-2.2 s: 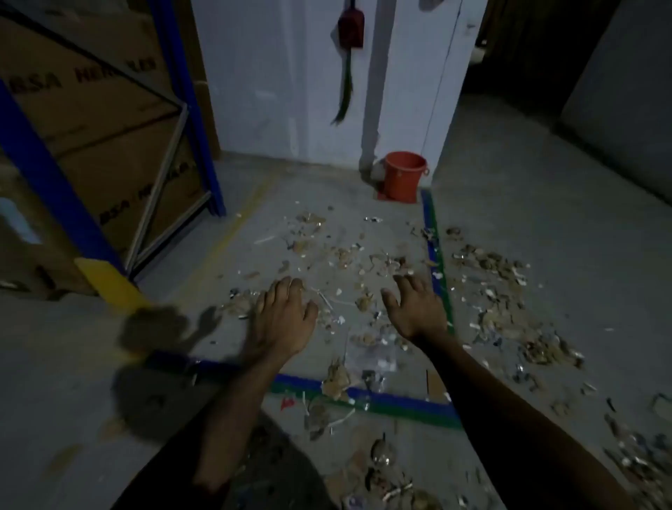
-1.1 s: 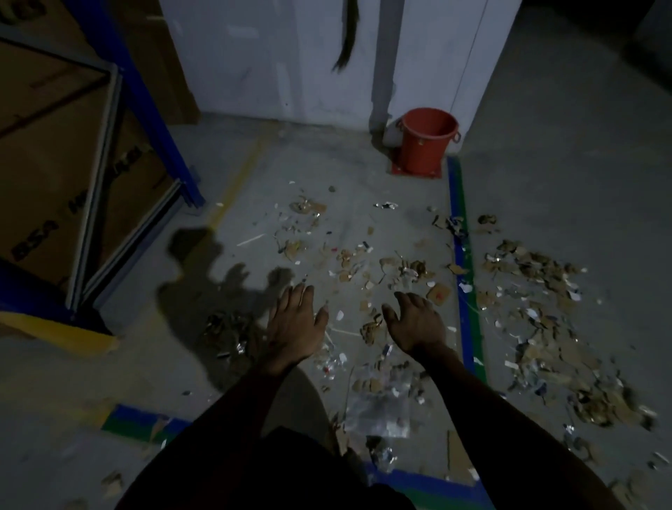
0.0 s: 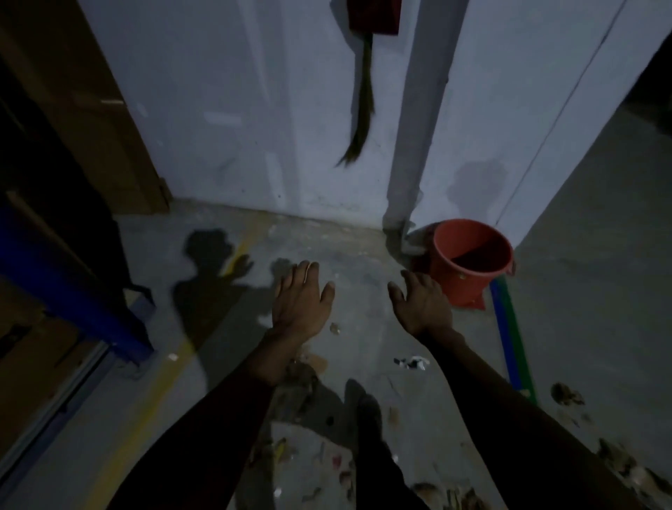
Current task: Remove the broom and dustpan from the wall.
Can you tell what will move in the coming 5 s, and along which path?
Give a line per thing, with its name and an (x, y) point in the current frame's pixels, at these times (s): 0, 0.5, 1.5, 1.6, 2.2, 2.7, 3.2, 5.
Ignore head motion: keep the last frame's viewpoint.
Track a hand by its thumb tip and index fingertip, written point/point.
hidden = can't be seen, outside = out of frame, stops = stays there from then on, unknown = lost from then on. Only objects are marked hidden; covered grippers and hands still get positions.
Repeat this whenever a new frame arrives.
grass broom with green handle: (366, 68) (366, 68) (366, 68) (366, 68) outside outside outside (412, 314)
red plastic dustpan: (374, 15) (374, 15) (374, 15) (374, 15) outside outside (378, 0) (383, 279)
left hand: (328, 284)/(314, 264) (337, 100)/(324, 96) outside outside outside outside outside (380, 186)/(377, 202)
right hand: (392, 284)/(404, 273) (392, 87)/(399, 87) outside outside outside outside outside (392, 142)/(384, 139)

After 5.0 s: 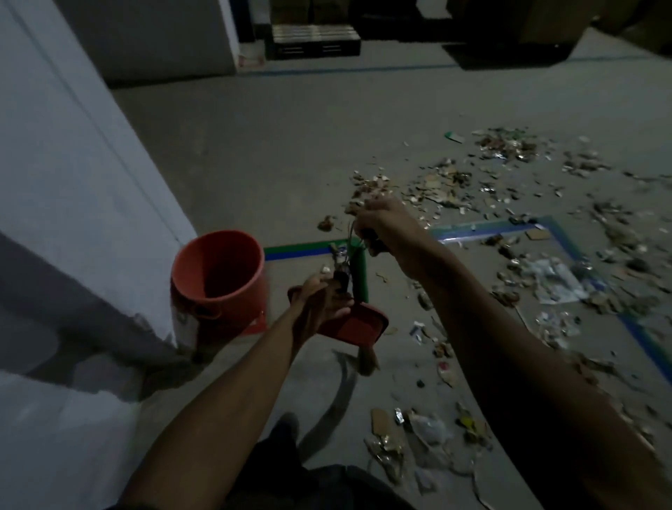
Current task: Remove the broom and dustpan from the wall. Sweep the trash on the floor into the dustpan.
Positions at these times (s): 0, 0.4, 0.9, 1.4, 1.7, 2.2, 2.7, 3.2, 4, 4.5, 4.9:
grass broom with green handle: (360, 294) (398, 318) (422, 332) (438, 279) (463, 269) (502, 305) (507, 321) (510, 337) (479, 376) (487, 346) (419, 291)
red plastic dustpan: (344, 321) (372, 291) (376, 307) (400, 284) (419, 289) (434, 314) (428, 316) (422, 298) (430, 330) (379, 294) (364, 276)
left hand: (328, 285)/(341, 292) (374, 283)/(388, 287) (416, 293)/(416, 301) (444, 321)/(448, 328) (435, 348)/(443, 353) (411, 407)/(422, 403) (408, 404)/(423, 403) (397, 357)/(393, 363) (381, 346)/(372, 334) (340, 328)/(336, 320) (374, 292)/(362, 302)
right hand: (356, 224)/(359, 231) (403, 252)/(403, 252) (418, 290)/(416, 289) (422, 398)/(428, 392) (411, 448)/(393, 433) (464, 338)/(459, 351) (446, 350)/(453, 361) (490, 358)/(496, 365) (450, 372)/(444, 375) (449, 411)/(447, 392) (398, 377)/(412, 355)

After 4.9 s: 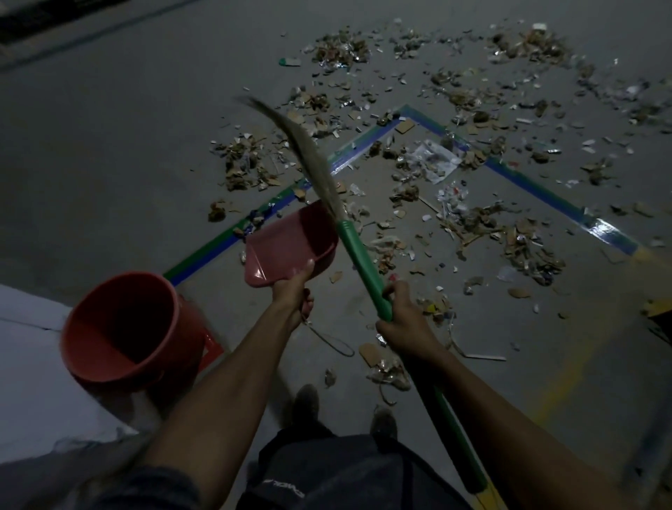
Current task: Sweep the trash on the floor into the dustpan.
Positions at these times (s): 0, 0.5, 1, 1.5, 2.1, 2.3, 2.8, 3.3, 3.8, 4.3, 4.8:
grass broom with green handle: (348, 231) (297, 248) (275, 246) (274, 249) (342, 278) (342, 298) (337, 393) (399, 357) (334, 360) (370, 282) (380, 379)
red plastic dustpan: (291, 246) (277, 246) (238, 252) (237, 250) (271, 282) (277, 311) (275, 398) (281, 436) (284, 431) (288, 400) (306, 381)
left hand: (314, 261)/(308, 276) (325, 254)/(319, 264) (301, 250)/(281, 264) (294, 246)/(273, 264) (267, 319)/(261, 324) (273, 348)/(269, 351) (288, 466)/(282, 441) (297, 506)/(273, 499) (300, 499)/(290, 494) (309, 449)/(299, 452) (324, 429)/(316, 432)
right hand: (382, 324)/(384, 298) (354, 337)/(353, 310) (364, 343)/(362, 304) (386, 359)/(383, 330) (369, 371)/(378, 366) (384, 376)/(390, 374) (414, 439)/(415, 428) (446, 408)/(453, 409) (398, 433)/(396, 423) (382, 313)/(388, 312) (436, 435)/(439, 434)

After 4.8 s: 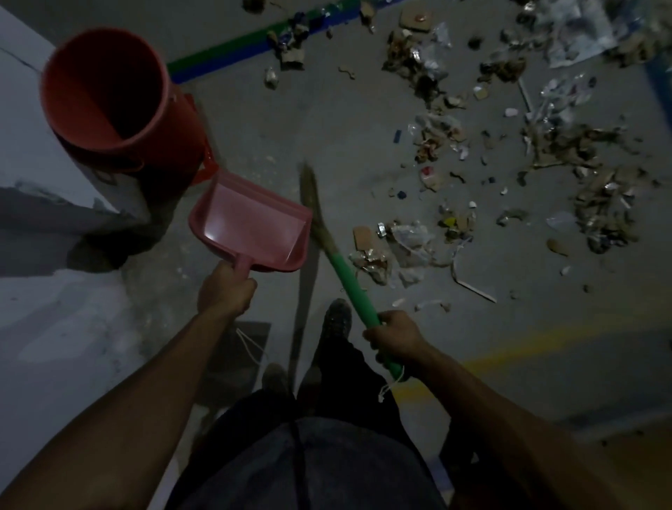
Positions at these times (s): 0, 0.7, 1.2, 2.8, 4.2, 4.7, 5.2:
grass broom with green handle: (337, 259) (374, 217) (440, 195) (435, 204) (356, 343) (305, 251) (372, 233)
red plastic dustpan: (252, 224) (277, 217) (287, 168) (335, 151) hidden hidden (299, 128)
cardboard, paper and plastic scraps: (494, 121) (494, 121) (498, 117) (443, 138) stops
left hand: (251, 278)/(244, 278) (271, 271)/(267, 270) (278, 214)/(267, 217) (292, 176)/(298, 160) unknown
right hand: (366, 334)/(371, 334) (393, 307)/(395, 299) (423, 251)/(430, 258) (342, 246)/(357, 251) (267, 330)/(271, 335) (242, 252)/(253, 262) (278, 256)/(287, 259)

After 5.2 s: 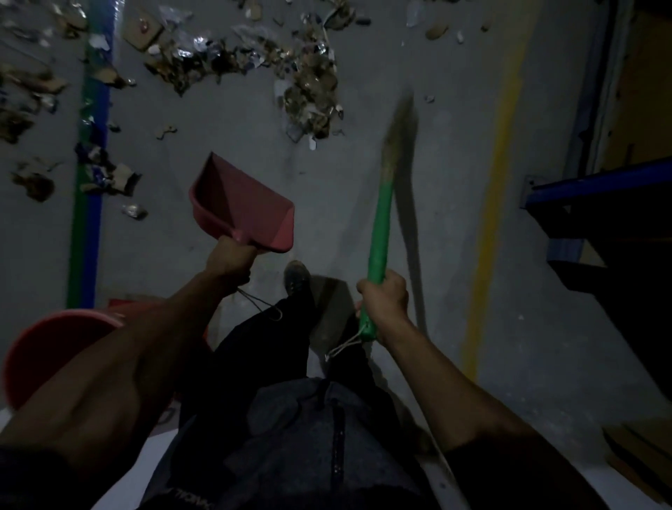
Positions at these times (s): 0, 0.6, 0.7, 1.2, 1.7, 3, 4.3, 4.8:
grass broom with green handle: (385, 189) (281, 93) (287, 73) (268, 36) outside outside outside outside
red plastic dustpan: (243, 206) (182, 171) (173, 161) (147, 99) (136, 20) (140, 77) (166, 50) outside
cardboard, paper and plastic scraps: (294, 65) (271, 37) (267, 24) outside outside outside outside outside
left hand: (254, 251)/(246, 250) (207, 214)/(197, 210) (198, 207)/(189, 203) (178, 141)/(174, 141) (170, 61)/(169, 57) (188, 103)/(183, 113) (206, 82)/(205, 84) (196, 17)/(195, 12)
right hand: (362, 286)/(366, 280) (290, 168)/(297, 164) (293, 164)/(300, 162) (274, 90)/(287, 89) outside (344, 39)/(336, 35) outside outside

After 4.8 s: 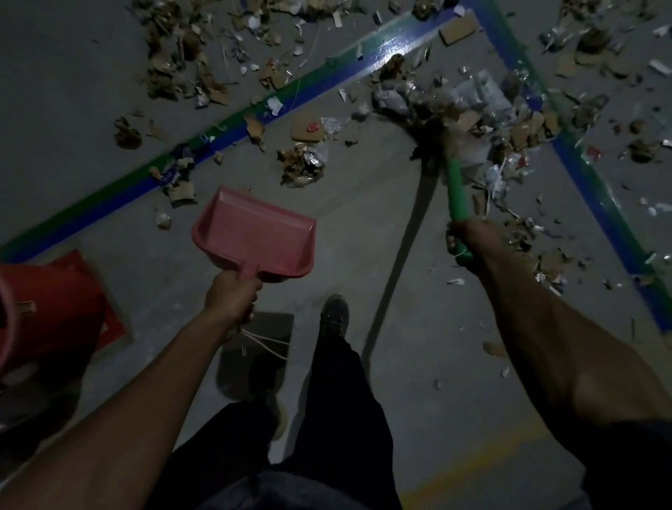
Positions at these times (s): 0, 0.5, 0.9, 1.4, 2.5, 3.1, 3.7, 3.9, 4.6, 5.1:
grass broom with green handle: (453, 166) (329, 200) (328, 191) (307, 175) (74, 234) (156, 149) (98, 219) (159, 210) outside (37, 61)
red plastic dustpan: (255, 234) (212, 239) (192, 262) (176, 267) (45, 295) (33, 264) (17, 235) (22, 232) outside outside
cardboard, paper and plastic scraps: (467, 126) (477, 119) (442, 123) (456, 118) (456, 118) (227, 98) (441, 107) stops
left hand: (256, 284)/(255, 288) (230, 282)/(221, 290) (206, 316)/(201, 315) (197, 320)/(188, 318) (76, 327)/(54, 329) (53, 298)/(51, 307) (29, 276)/(45, 288) (35, 275)/(50, 287) outside/(2, 274) outside
right hand: (450, 231)/(453, 232) (358, 324)/(356, 311) (357, 263)/(358, 261) (331, 281)/(332, 271) (166, 311)/(172, 291) (180, 210)/(185, 211) (130, 315)/(148, 298) (182, 283)/(191, 285) (73, 233)/(83, 223) (77, 128)/(81, 129)

